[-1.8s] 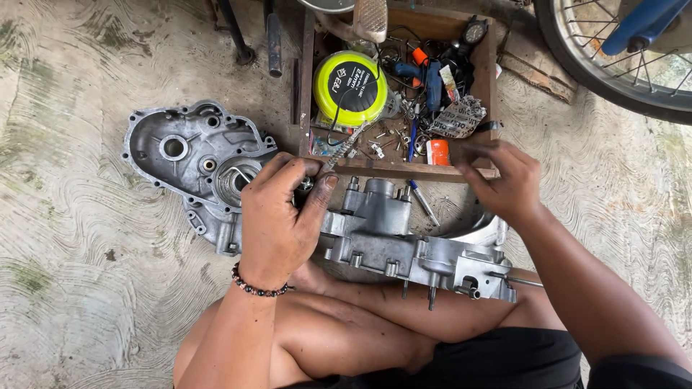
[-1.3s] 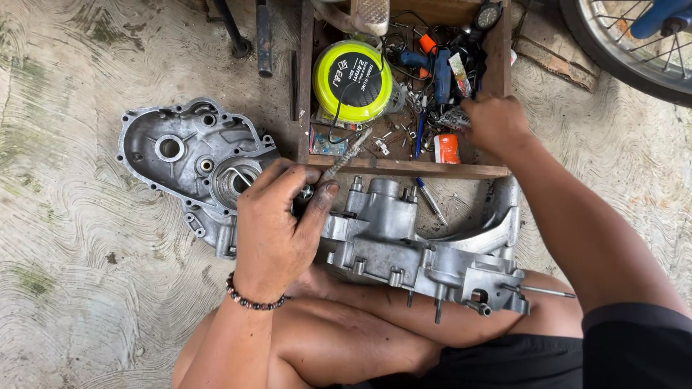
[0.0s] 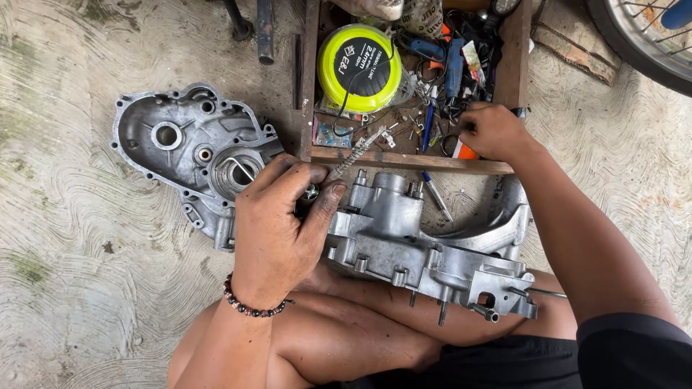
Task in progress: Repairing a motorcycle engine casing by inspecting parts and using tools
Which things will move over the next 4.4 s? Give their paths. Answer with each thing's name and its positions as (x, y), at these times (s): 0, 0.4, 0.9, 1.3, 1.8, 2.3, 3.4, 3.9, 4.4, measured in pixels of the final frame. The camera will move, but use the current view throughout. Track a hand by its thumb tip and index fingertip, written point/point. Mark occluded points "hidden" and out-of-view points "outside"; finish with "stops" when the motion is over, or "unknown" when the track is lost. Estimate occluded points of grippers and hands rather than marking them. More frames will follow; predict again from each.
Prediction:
aluminium engine casing with long arm: (416, 240) (416, 240) (416, 240) (416, 240) (422, 245) (428, 268) outside stops
thin metal rod with spring: (349, 161) (351, 151) (339, 150) (366, 160) (366, 160) (347, 161) hidden hidden hidden
left hand: (338, 183)/(328, 187) (337, 183)/(326, 187) (338, 171)/(322, 176) (357, 177)/(349, 180) (355, 180)/(349, 182) (344, 179)/(334, 182) unknown
right hand: (459, 131)/(458, 129) (439, 132)/(448, 124) (548, 206)/(541, 204) (523, 251)/(512, 252) (505, 260)/(502, 262) (507, 248)/(511, 249) unknown

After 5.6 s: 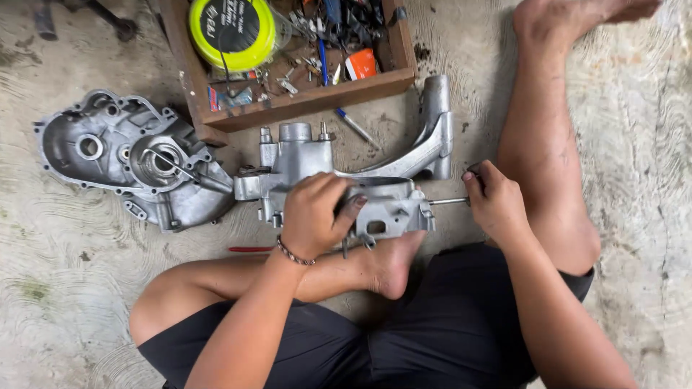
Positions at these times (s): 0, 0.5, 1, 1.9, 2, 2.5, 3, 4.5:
aluminium engine casing with long arm: (335, 178) (341, 211) (337, 213) (334, 220) stops
small metal bolt: (476, 173) (468, 202) (459, 217) (417, 230) (411, 213) (391, 205) stops
left hand: (368, 202)/(357, 187) (389, 288)/(375, 268) (384, 283)/(379, 265) (387, 293)/(374, 264) (382, 295)/(368, 265) (380, 296)/(365, 267) stops
right hand: (467, 175)/(473, 185) (466, 200)/(470, 203) (457, 219)/(459, 205) (420, 234)/(421, 222) (412, 214)/(413, 203) (392, 204)/(389, 194) (390, 205)/(384, 202) (388, 207)/(405, 204)

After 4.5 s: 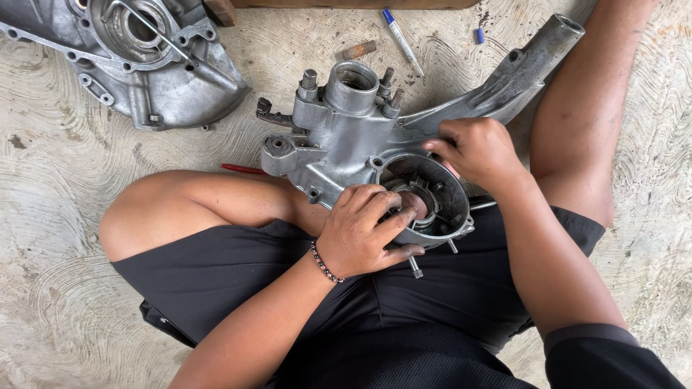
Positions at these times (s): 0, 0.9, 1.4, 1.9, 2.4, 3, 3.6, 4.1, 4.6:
left hand: (426, 246)/(414, 212) (427, 248)/(413, 212) (428, 252)/(413, 211) (430, 250)/(414, 213) (431, 252)/(416, 213) (428, 256)/(412, 217) (426, 254)/(416, 217) (402, 205)/(402, 210) (400, 198)/(407, 192)
right hand: (429, 146)/(448, 146) (431, 148)/(440, 144) (424, 150)/(440, 150) (429, 148)/(445, 150) (431, 146)/(446, 150) (429, 153)/(443, 152) outside outside outside

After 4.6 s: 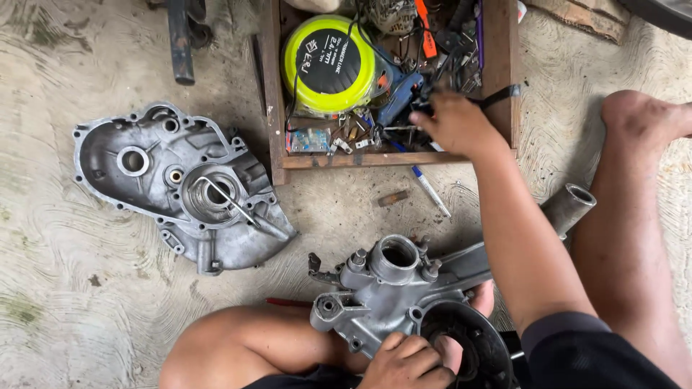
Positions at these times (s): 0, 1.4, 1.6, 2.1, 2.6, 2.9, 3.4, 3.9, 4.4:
blue glue gun: (400, 95) (395, 97) (390, 103) (390, 105) (390, 105) (390, 105) (386, 109) (385, 106) (389, 101)
orange utility knife: (426, 30) (426, 30) (426, 30) (426, 30) (425, 28) (416, 40) stops
left hand: (442, 365)/(448, 360) (445, 369)/(447, 367) (445, 366)/(440, 374) (444, 366)/(445, 372) (448, 372)/(452, 360) (444, 365)/(444, 380) (444, 367)/(447, 366) (443, 370)/(442, 373) (448, 372)/(443, 375)
right hand: (408, 115)/(429, 95) (394, 107)/(414, 83) (399, 123)/(412, 87) (434, 30)/(465, 5) (415, 42)/(428, 42) (432, 10)/outside (391, 121)/(396, 89) (384, 126)/(394, 93) (397, 106)/(421, 78)

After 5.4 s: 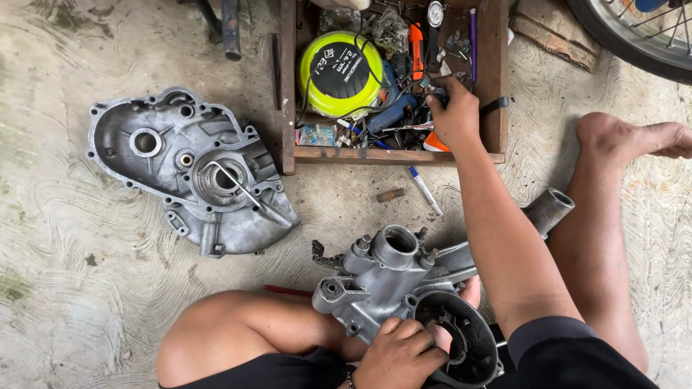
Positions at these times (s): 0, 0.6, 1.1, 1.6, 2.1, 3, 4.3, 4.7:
neon yellow trimmer line spool: (341, 72) (341, 72) (341, 72) (341, 72) (348, 51) (479, 37) (469, 49) (469, 49)
blue glue gun: (391, 108) (391, 108) (393, 109) (388, 111) (380, 113) (380, 113) (394, 91) (405, 79)
left hand: (433, 355)/(439, 351) (439, 361)/(441, 354) (436, 358)/(443, 347) (438, 362)/(442, 355) (437, 363)/(440, 356) (440, 363)/(446, 355) (450, 388)/(449, 351) outside/(450, 353)
right hand: (431, 98)/(437, 85) (443, 89)/(445, 79) (405, 121)/(414, 92) (361, 125)/(346, 76) (363, 80)/(362, 50) (531, 32)/(589, 42) (378, 127)/(395, 81) (411, 92)/(416, 71)

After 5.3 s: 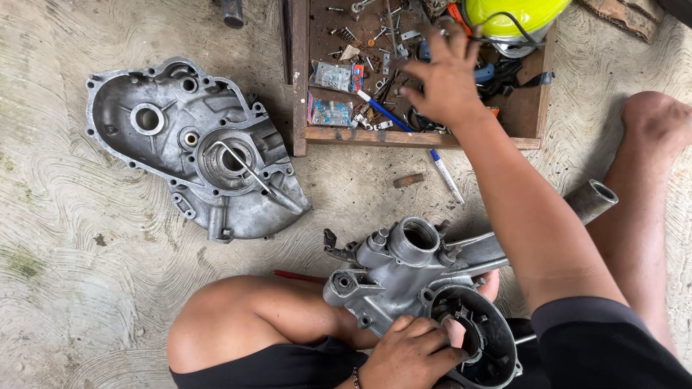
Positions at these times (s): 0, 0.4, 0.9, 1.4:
blue glue gun: (482, 73) (482, 73) (482, 73) (429, 71)
small clear packet with red and blue label: (336, 77) (336, 77) (332, 77) (356, 29)
right hand: (399, 92)/(389, 65) (395, 76)/(403, 66) (341, 98)/(346, 65) (434, 121)/(449, 69)

